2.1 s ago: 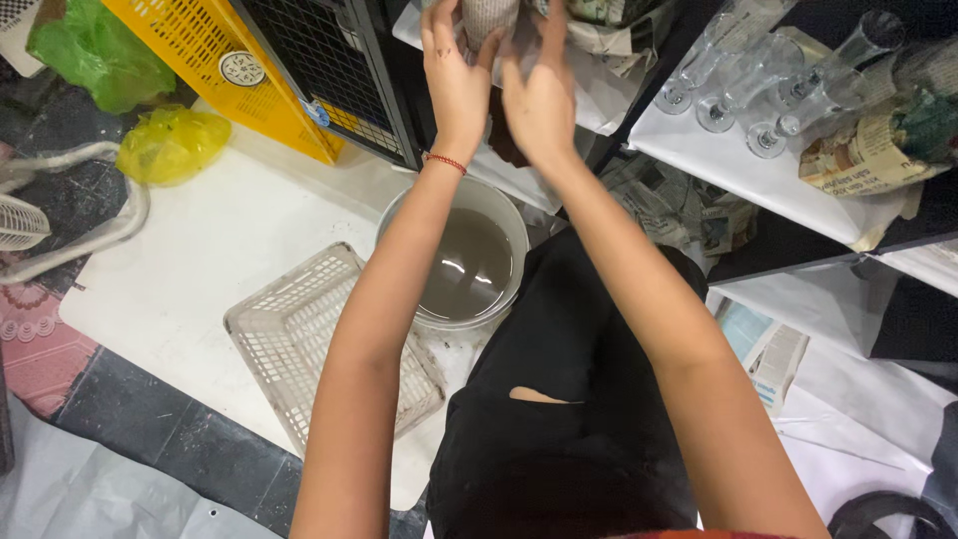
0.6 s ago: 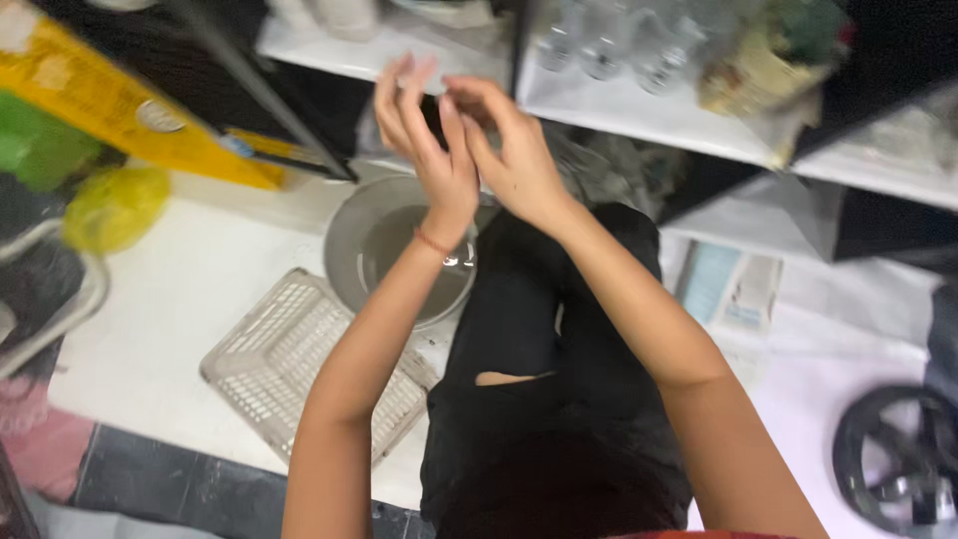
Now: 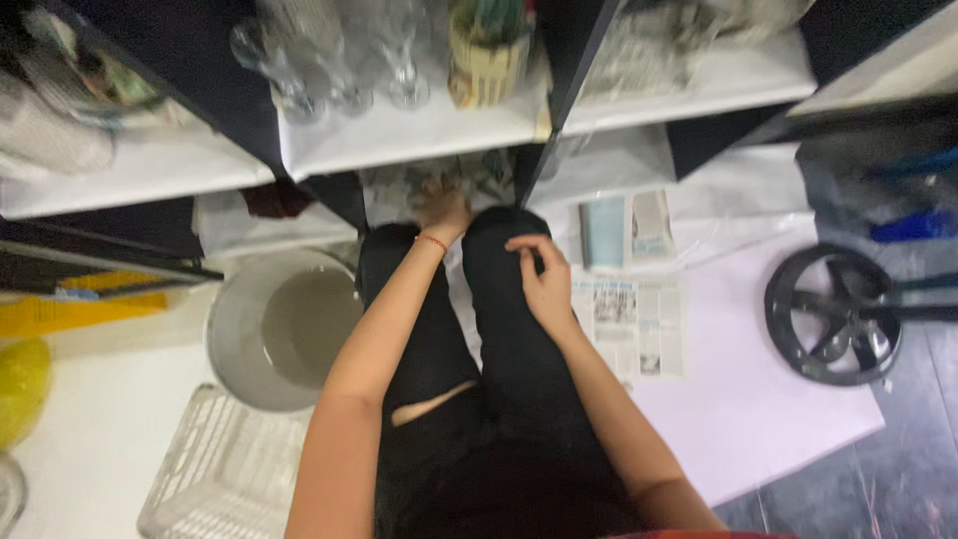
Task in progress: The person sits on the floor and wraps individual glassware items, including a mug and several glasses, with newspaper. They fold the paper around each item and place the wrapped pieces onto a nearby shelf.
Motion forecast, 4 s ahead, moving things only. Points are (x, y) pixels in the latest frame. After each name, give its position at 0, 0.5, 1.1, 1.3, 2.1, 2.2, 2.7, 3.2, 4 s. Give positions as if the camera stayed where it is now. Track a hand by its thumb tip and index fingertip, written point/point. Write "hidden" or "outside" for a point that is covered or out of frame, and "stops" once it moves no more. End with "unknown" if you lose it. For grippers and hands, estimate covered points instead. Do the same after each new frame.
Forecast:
newspaper sheet: hidden hidden hidden (443, 177) (504, 197) (549, 222) (544, 323) (563, 304) (538, 317)
left hand: (472, 205)/(455, 174) (459, 179)/(447, 172) (434, 106)/(413, 91) (399, 103)/(386, 91) (459, 231)/(475, 211) (496, 253)/(496, 226) (544, 332)/(551, 299) (552, 356)/(552, 300) (537, 289)/(513, 232)
right hand: (524, 248)/(514, 243) (471, 167)/(471, 150) (454, 181)/(448, 161) (458, 167)/(459, 166) (539, 227)/(551, 205) (579, 222)/(584, 207) (554, 303)/(554, 295) (602, 301)/(608, 294) (579, 333)/(578, 291)

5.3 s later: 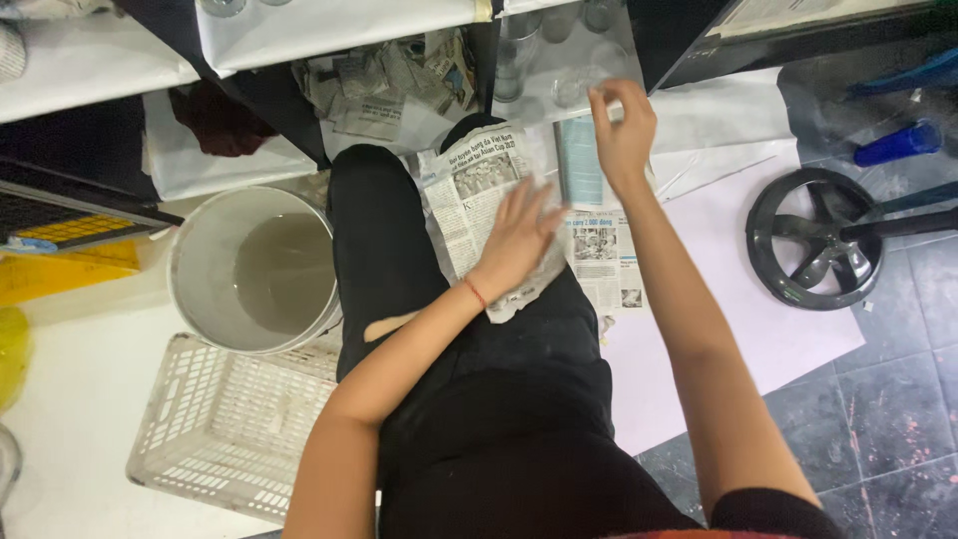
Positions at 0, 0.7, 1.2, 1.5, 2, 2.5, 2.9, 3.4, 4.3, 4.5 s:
newspaper sheet: (486, 210) (495, 237) (499, 260) (505, 256) (502, 255) (501, 255) (498, 257) (500, 254) (506, 248) (507, 234)
clear drinking glass: (576, 90) (542, 210) (519, 204) (528, 209) (536, 205) (529, 211) (531, 225) (528, 239) hidden hidden
left hand: (554, 242)/(563, 203) (525, 326)/(546, 304) (536, 240)/(534, 177) (536, 213)/(528, 177) (529, 235)/(522, 172) (509, 238)/(513, 192) (495, 241)/(516, 206) (520, 237)/(505, 219) (510, 256)/(547, 189) (518, 249)/(545, 189)
right hand: (589, 92)/(599, 93) (524, 228)/(536, 188) (507, 232)/(527, 177) (542, 224)/(544, 190) (546, 235)/(557, 177) (552, 239)/(553, 204) (551, 248)/(557, 213) (537, 258)/(544, 234) (542, 260)/(547, 229) (551, 256)/(566, 223)

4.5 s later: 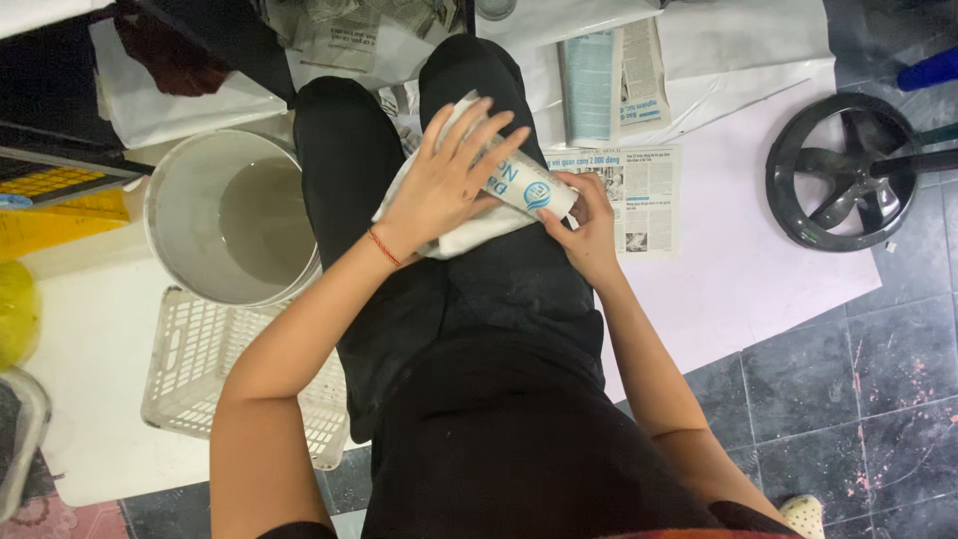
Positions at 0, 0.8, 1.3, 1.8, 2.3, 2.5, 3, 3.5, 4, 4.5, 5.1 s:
newspaper sheet: (486, 192) (468, 179) (488, 202) (511, 212) (498, 199) (502, 160) (584, 194) (511, 261) (514, 283) (551, 280) (567, 250)
left hand: (499, 208)/(523, 141) (499, 227)/(510, 210) (478, 201)/(516, 170) (495, 221)/(516, 177) (512, 196)/(532, 180) (540, 184)/(571, 173) (560, 267)/(589, 204) (560, 291)/(555, 209) (591, 326)/(526, 240) (515, 339)/(517, 329) (522, 331)/(504, 312)
right hand: (537, 213)/(553, 176) (516, 230)/(521, 201) (514, 233)/(536, 188) (537, 232)/(546, 186) (535, 238)/(539, 193) (532, 235)/(541, 188) (585, 293)/(546, 256) (579, 307)/(525, 189) (591, 198)/(552, 207) (619, 180)/(590, 190) (669, 195)/(650, 178)

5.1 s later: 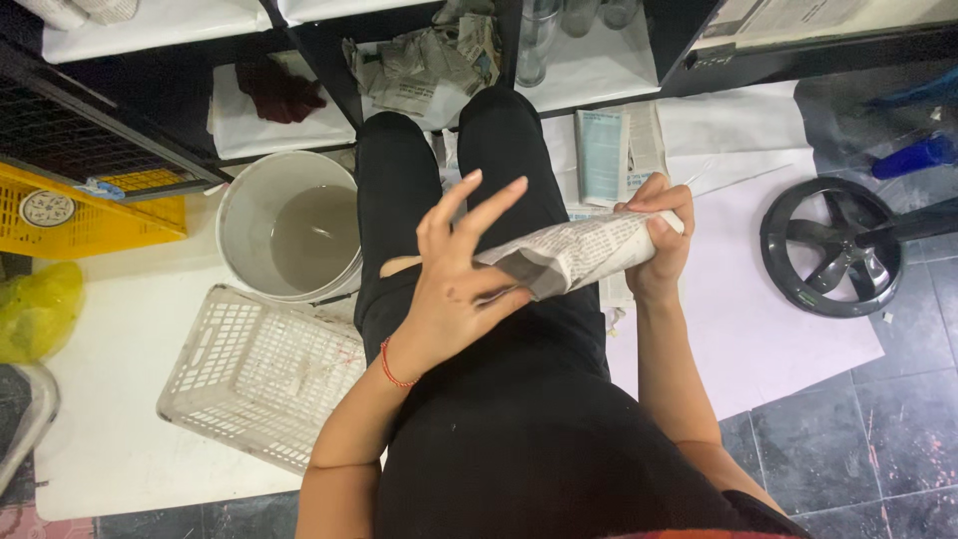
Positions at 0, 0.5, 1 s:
left hand: (538, 306)/(524, 289) (540, 284)/(524, 283) (547, 284)/(510, 260)
right hand: (657, 218)/(643, 210) (630, 227)/(617, 223) (627, 225)/(611, 225)

